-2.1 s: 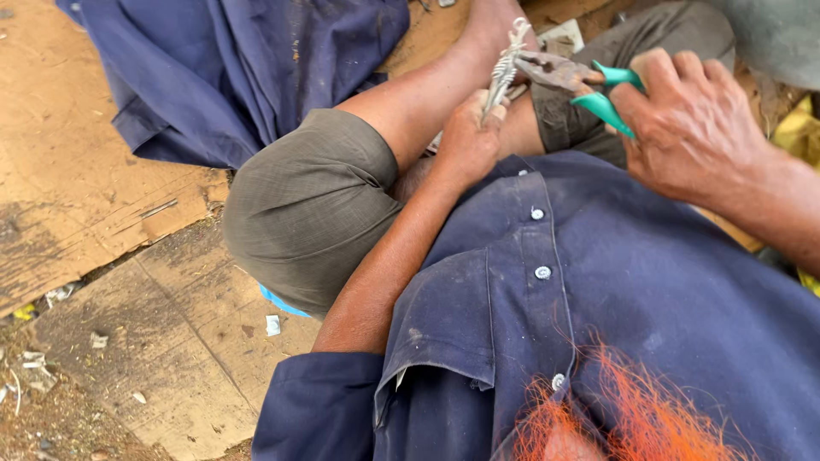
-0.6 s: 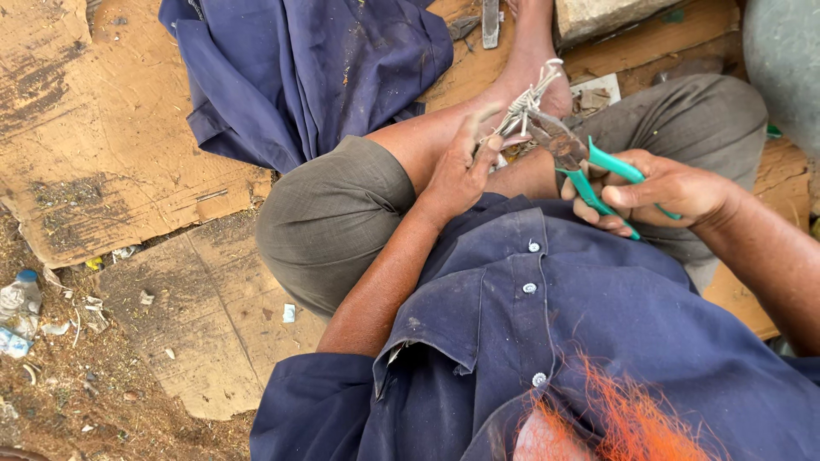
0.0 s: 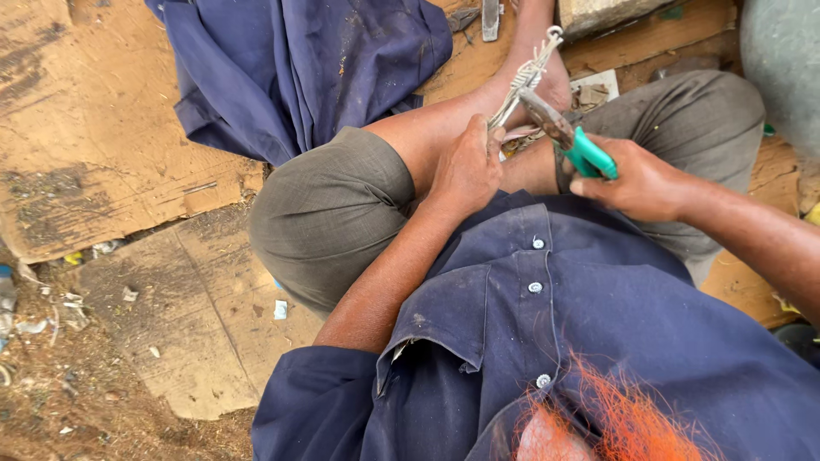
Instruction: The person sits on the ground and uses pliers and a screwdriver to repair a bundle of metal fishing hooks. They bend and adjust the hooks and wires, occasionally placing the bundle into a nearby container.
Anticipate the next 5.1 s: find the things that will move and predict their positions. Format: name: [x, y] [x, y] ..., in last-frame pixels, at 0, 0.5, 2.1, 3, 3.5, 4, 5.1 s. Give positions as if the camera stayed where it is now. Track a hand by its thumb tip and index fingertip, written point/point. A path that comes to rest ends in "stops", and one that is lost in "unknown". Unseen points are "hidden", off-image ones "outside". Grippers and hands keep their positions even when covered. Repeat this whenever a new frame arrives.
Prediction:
twisted metal wire bundle: [523, 82] [506, 70] [508, 72] [512, 57] [528, 71] [537, 78] [550, 97]
green-handled pliers: [571, 138] [555, 119] [642, 91] outside [616, 115] [618, 121] [645, 104]
left hand: [499, 134]/[485, 137] [494, 124]/[480, 130] [498, 123]/[495, 131] [495, 120]/[497, 120] [508, 128]/[508, 115] [510, 127]/[502, 114] [512, 124]/[529, 160]
right hand: [572, 189]/[574, 173] [568, 153]/[581, 128] [611, 145]/[657, 90] outside [610, 163]/[598, 139] [611, 179]/[602, 164] [635, 158]/[622, 148]

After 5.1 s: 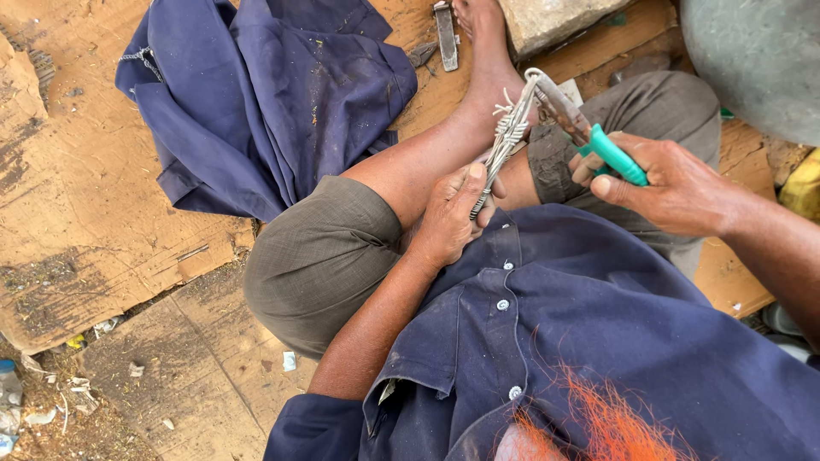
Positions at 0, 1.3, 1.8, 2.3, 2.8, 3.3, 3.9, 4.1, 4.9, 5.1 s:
twisted metal wire bundle: [506, 138] [534, 157] [532, 150] [516, 152] [508, 164] [516, 165] [548, 164] stops
green-handled pliers: [592, 136] [607, 169] [599, 173] [579, 167] [561, 168] [599, 150] [632, 155] [647, 154] [639, 153] [640, 157]
blue-handled pliers: [420, 55] [420, 55] [420, 55] [420, 55] [420, 55] [420, 55] [420, 55] [420, 55] [432, 50] [428, 30]
navy blue garment: [266, 92] [266, 92] [266, 92] [266, 92] [266, 92] [266, 92] [254, 85] [257, 71] [305, 65] [305, 65]
left hand: [475, 167]/[498, 195] [506, 181]/[497, 212] [542, 156]/[540, 132] [532, 149]/[522, 134] [514, 141]/[497, 153] [421, 110]/[401, 70] [396, 91]/[386, 56] [363, 95]/[339, 62] [425, 73]/[404, 76] [420, 56]/[409, 68]
right hand: [591, 185]/[580, 175] [591, 219]/[606, 212] [589, 222]/[600, 209] [575, 218]/[586, 203] [563, 222]/[571, 210] [593, 204]/[601, 196] [618, 203]/[625, 194] stops

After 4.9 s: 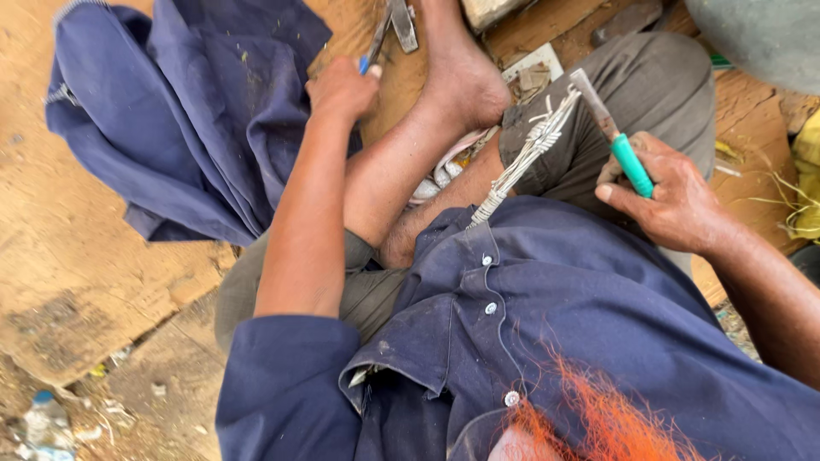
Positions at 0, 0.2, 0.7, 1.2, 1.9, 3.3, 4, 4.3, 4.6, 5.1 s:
twisted metal wire bundle: [525, 156] [525, 164] [523, 168] [529, 161] [521, 164] [513, 160] [512, 159] [509, 157] [505, 147] [503, 126]
green-handled pliers: [618, 138] [619, 143] [627, 142] [632, 139] [613, 134] [600, 126] [597, 127] [594, 126] [592, 126] [586, 151]
blue-handled pliers: [372, 54] [354, 47] [439, 185] [490, 210] [483, 208] [479, 204] [480, 205] [479, 200] [475, 196] [471, 191]
left hand: [375, 72]/[355, 77] [359, 65]/[353, 76] [425, 201]/[422, 192] [478, 227]/[479, 198] [482, 222]/[482, 198] [481, 216]/[475, 202] [486, 211]/[472, 203] [487, 209]/[458, 180] [480, 206]/[467, 169] [470, 203]/[460, 168]
right hand: [604, 194]/[610, 182] [605, 197]/[612, 186] [616, 205]/[625, 192] [621, 199]/[636, 187] [609, 195]/[621, 183] [598, 185]/[615, 173] [596, 184]/[616, 167] [593, 183]/[610, 167] [590, 183]/[596, 159] [592, 213]/[598, 168]

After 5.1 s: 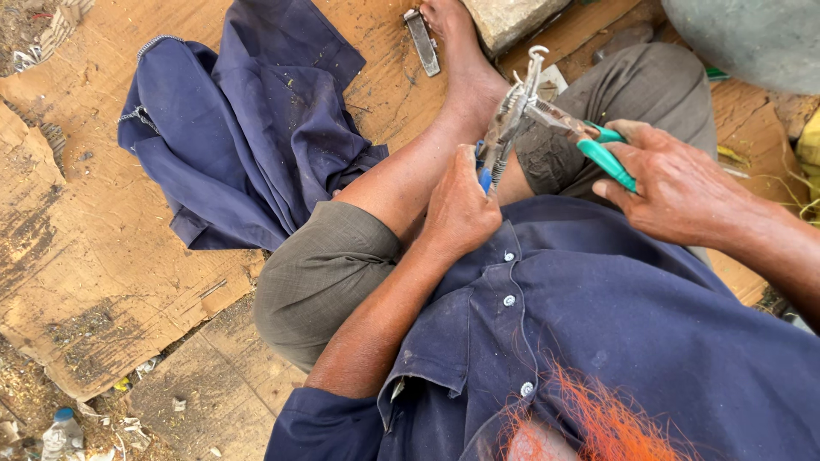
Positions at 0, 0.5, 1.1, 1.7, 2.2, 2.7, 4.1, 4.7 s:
twisted metal wire bundle: [515, 115] [509, 106] [496, 101] [534, 139] [576, 173] [558, 125] [550, 123] [549, 133]
green-handled pliers: [591, 136] [585, 128] [575, 111] [592, 130] [600, 131] [653, 127] [630, 109] [620, 108]
blue-handled pliers: [491, 151] [489, 145] [480, 137] [477, 163] [496, 184] [496, 156] stops
left hand: [485, 187]/[476, 155] [485, 186]/[470, 156] [480, 179]/[463, 151] [478, 213]/[481, 189] [499, 230]/[510, 199] [496, 196]/[490, 159] [492, 196]/[486, 166] [487, 202]/[482, 174]
right hand: [599, 191]/[603, 152] [590, 179]/[601, 140] [608, 158]/[599, 114] [620, 187]/[613, 141] [601, 183]/[599, 154] [665, 184]/[671, 164] [661, 165]/[660, 110] [688, 137]/[668, 84]

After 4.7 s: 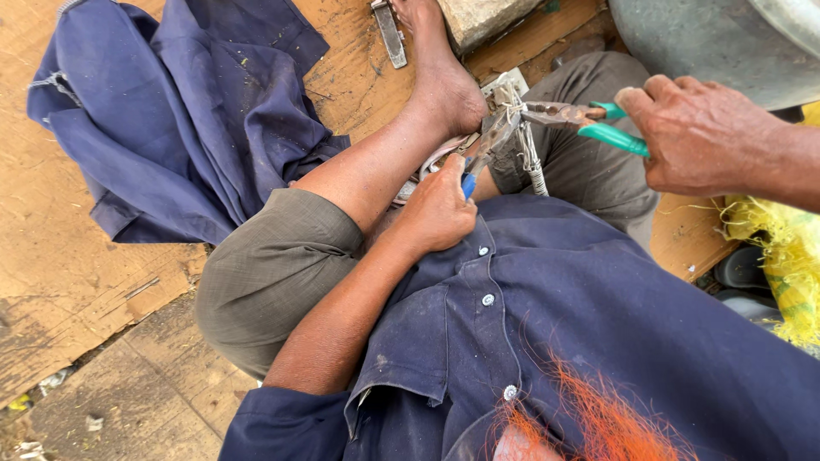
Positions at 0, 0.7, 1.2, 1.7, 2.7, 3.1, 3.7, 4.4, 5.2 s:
twisted metal wire bundle: [527, 138] [535, 149] [547, 144] [558, 157] [533, 158] [531, 158] [532, 147] [522, 144] [521, 143]
green-handled pliers: [592, 120] [608, 135] [620, 159] [605, 145] [605, 171] [602, 167] [598, 149] [587, 137] [586, 138]
blue-handled pliers: [478, 160] [460, 158] [469, 147] [469, 167] [455, 167] [455, 170] [463, 167] [457, 163] [456, 159]
left hand: [463, 201]/[460, 174] [441, 208]/[469, 155] [449, 209]/[463, 181] [458, 216]/[473, 184] [449, 206]/[464, 184] [451, 204]/[472, 177] [459, 198]/[468, 157] [443, 196]/[460, 144] [456, 196]/[459, 148]
right hand: [650, 152]/[635, 102] [658, 190]/[631, 140] [642, 219]/[603, 185] [601, 195]/[617, 156] [608, 225]/[591, 186] [611, 218]/[607, 198] [604, 201]/[617, 186] [602, 194]/[623, 173] [599, 195]/[600, 156]

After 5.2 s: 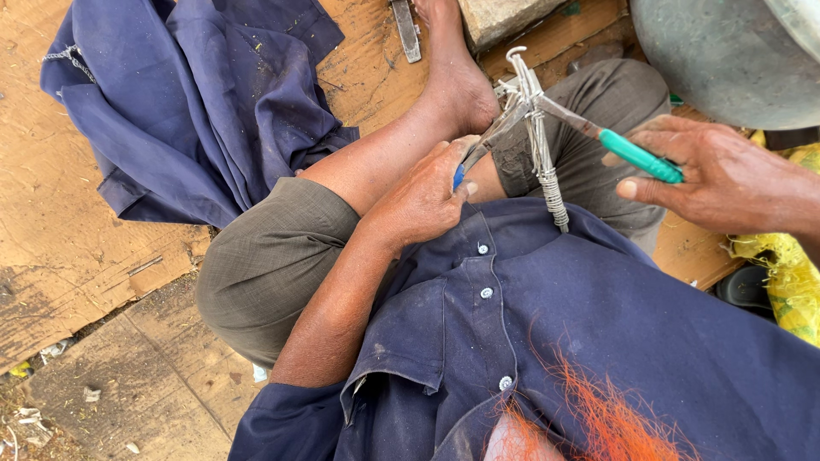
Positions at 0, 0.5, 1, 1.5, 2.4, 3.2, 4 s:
twisted metal wire bundle: [539, 138] [542, 138] [540, 131] [534, 132] [546, 147] [552, 137] [501, 107]
green-handled pliers: [605, 136] [610, 131] [611, 117] [600, 115] [606, 138] [589, 150] [536, 117]
blue-handled pliers: [474, 152] [478, 151] [483, 150] [486, 151] [491, 160] [472, 141] [436, 124]
left hand: [472, 189]/[477, 141] [480, 187]/[473, 146] [485, 189]/[468, 167] [491, 188]/[472, 162] [487, 195]/[483, 173] [476, 166]/[473, 149] [436, 144]/[426, 133]
right hand: [616, 193]/[618, 155] [625, 191]/[623, 142] [621, 183]/[637, 130] [610, 177]/[632, 127] [631, 197]/[634, 193] [587, 198]/[573, 194] [523, 164]/[517, 154]

